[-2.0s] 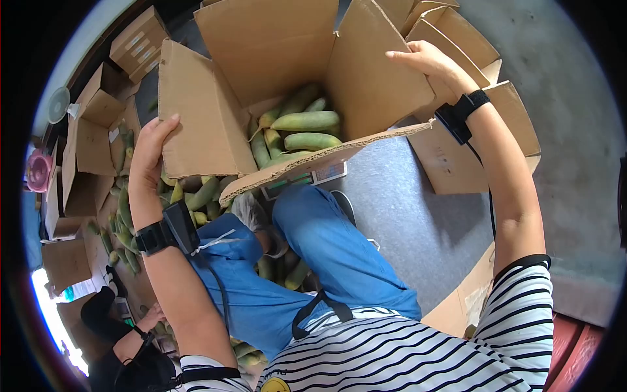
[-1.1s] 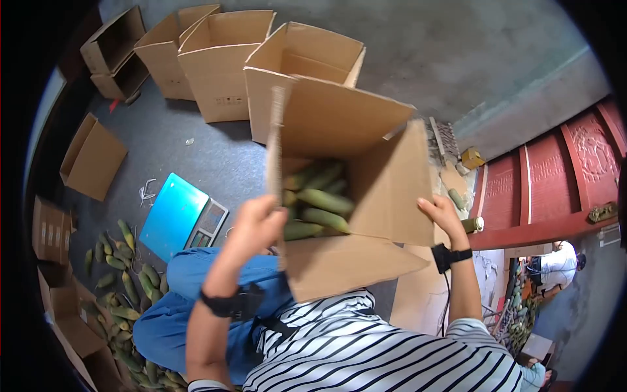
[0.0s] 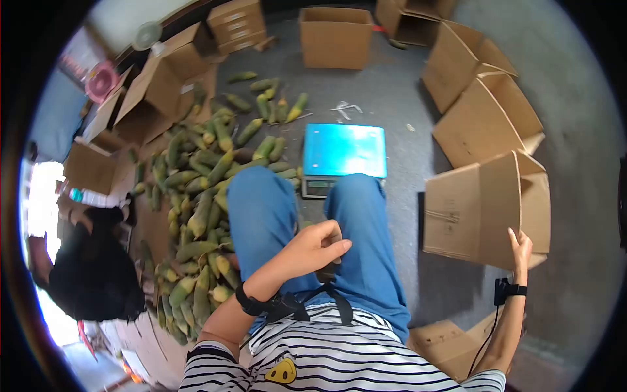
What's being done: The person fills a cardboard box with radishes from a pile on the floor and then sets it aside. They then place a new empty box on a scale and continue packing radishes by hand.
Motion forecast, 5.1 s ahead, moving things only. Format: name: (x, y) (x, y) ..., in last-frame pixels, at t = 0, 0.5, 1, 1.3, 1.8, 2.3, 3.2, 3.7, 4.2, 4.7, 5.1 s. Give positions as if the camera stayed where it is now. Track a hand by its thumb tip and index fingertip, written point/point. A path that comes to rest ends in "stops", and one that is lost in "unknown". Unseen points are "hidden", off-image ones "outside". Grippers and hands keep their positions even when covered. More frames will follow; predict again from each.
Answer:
large open cardboard box: (485, 211) (458, 165) (357, 100) (357, 96) (358, 103) stops
green radish: hidden hidden hidden hidden (194, 249) (194, 249) (194, 249) (194, 249) (195, 250) (195, 230) (222, 104)
left hand: (351, 245)/(337, 249) (450, 207)/(435, 177) (351, 172)/(346, 160) (284, 236)/(285, 207) (236, 271)/(232, 265) (207, 288)/(198, 280) (236, 113)/(217, 97) (265, 187)/(254, 166) (209, 240)/(209, 252) (206, 232)/(208, 232) (253, 125)/(213, 100)
right hand: (510, 231)/(515, 235) (535, 231)/(537, 228) (396, 168)/(396, 159) (397, 159)/(398, 148) (492, 226)/(487, 107) (251, 274)/(183, 174) (358, 157)/(366, 147) (355, 157)/(365, 151) (362, 152)/(370, 145) (360, 149)/(368, 142) (356, 150)/(363, 142)

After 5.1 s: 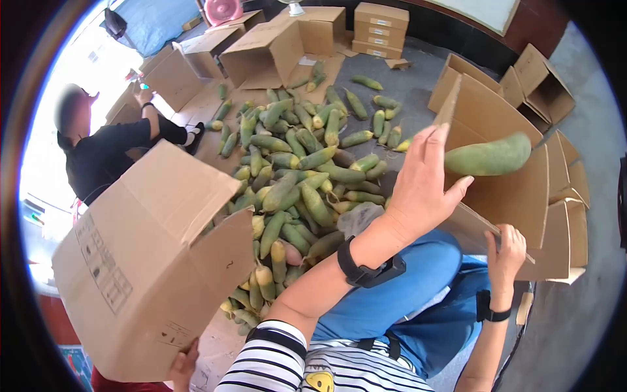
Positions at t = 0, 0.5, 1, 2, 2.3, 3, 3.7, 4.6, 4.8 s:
green radish: hidden (262, 232) (261, 226) (497, 179) (477, 194) (477, 194) hidden hidden hidden
green radish: hidden (350, 222) (350, 222) (350, 222) (350, 222) (348, 233) (485, 154) hidden hidden
left hand: (463, 177)/(444, 127) (343, 245)/(334, 224) (261, 249)/(246, 239) (421, 145)/(411, 125) (334, 221)/(328, 209) (340, 242)/(336, 246) (482, 164)/(480, 135) (288, 256)/(275, 244) (293, 253)/(282, 237)

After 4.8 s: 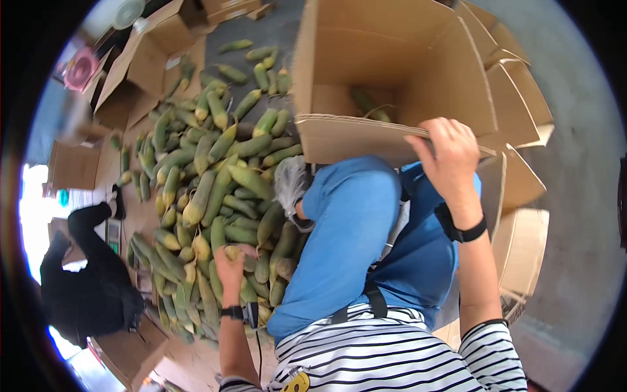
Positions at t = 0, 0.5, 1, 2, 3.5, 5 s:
printed open cardboard box: (514, 225) (514, 225) (514, 225) (534, 242) (526, 194) (526, 194)
green radish with yellow end: (220, 238) (323, 55) hidden hidden hidden hidden
green radish: hidden hidden hidden hidden (216, 283) (341, 121)
left hand: (241, 255)/(224, 246) (273, 78)/(230, 51) (363, 241)/(355, 202) (302, 211)/(290, 180) (233, 281)/(220, 278) (335, 131)/(285, 85)
right hand: (411, 136)/(427, 133) (416, 136)/(434, 134) (456, 167)/(483, 136) (580, 253)/(576, 261) outside (416, 133)/(430, 126)

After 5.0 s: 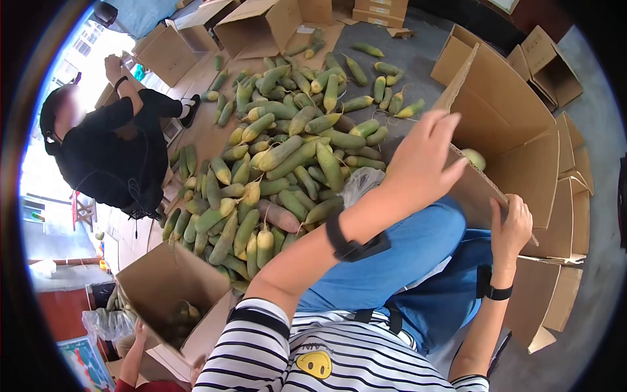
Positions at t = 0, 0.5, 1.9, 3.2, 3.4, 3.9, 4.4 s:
green radish: hidden hidden hidden (271, 181) (290, 187) (500, 118) hidden
left hand: (464, 164)/(452, 116) (434, 254)/(441, 233) (436, 247)/(446, 232) (283, 199)/(267, 196) (291, 200)/(292, 199) (461, 115)/(435, 67) (331, 202)/(323, 179)

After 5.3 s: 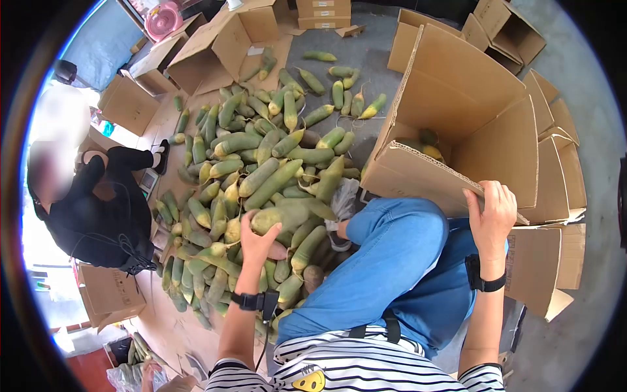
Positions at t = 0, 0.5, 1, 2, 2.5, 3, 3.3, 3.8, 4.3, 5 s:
plump green radish: (279, 218) (447, 146) hidden hidden hidden hidden hidden hidden hidden hidden
green radish: (308, 248) (308, 248) (308, 248) (295, 229) (446, 61) hidden hidden hidden hidden hidden
slender green radish: (220, 264) (220, 264) (220, 264) (220, 264) (220, 264) (220, 264) (213, 262) (279, 236) hidden hidden
curved green radish: hidden (306, 206) (306, 206) (306, 206) (306, 206) (306, 206) (306, 206) (306, 206) (313, 207) (294, 148)
left hand: (279, 227)/(255, 211) (403, 180)/(370, 120) (219, 189)/(192, 180) (301, 242)/(289, 229) (472, 106)/(432, 51) (229, 256)/(219, 265) (230, 264)/(219, 274) (270, 241)/(269, 227) (302, 207)/(303, 199) (398, 124)/(381, 81)

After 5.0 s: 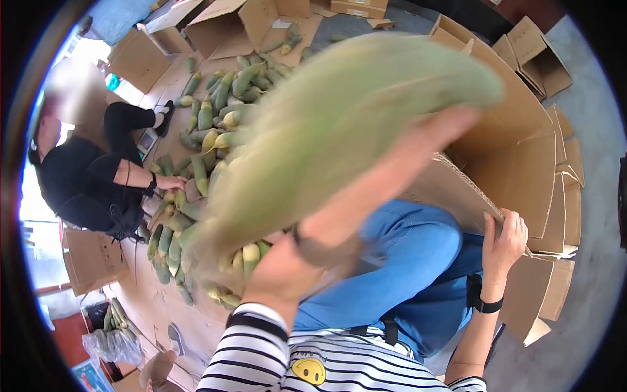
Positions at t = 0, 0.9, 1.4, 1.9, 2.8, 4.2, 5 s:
tapered green radish: hidden (345, 168) (346, 178) (502, 114) hidden hidden hidden
long-rooted pale green radish: (200, 232) (200, 232) (200, 232) (200, 232) (200, 232) (329, 127) hidden
left hand: (459, 140)/(456, 93) (338, 190)/(325, 175) (337, 185)/(337, 189) (476, 153)/(470, 90) (233, 243)/(225, 236) (224, 126)/(226, 103) (372, 271)/(366, 222)
right hand: (490, 213)/(502, 214) (489, 214)/(500, 213) (489, 218)/(500, 212) (489, 217)/(501, 219) (488, 217)/(500, 214) (488, 219)/(500, 220) (500, 231)/(514, 220)

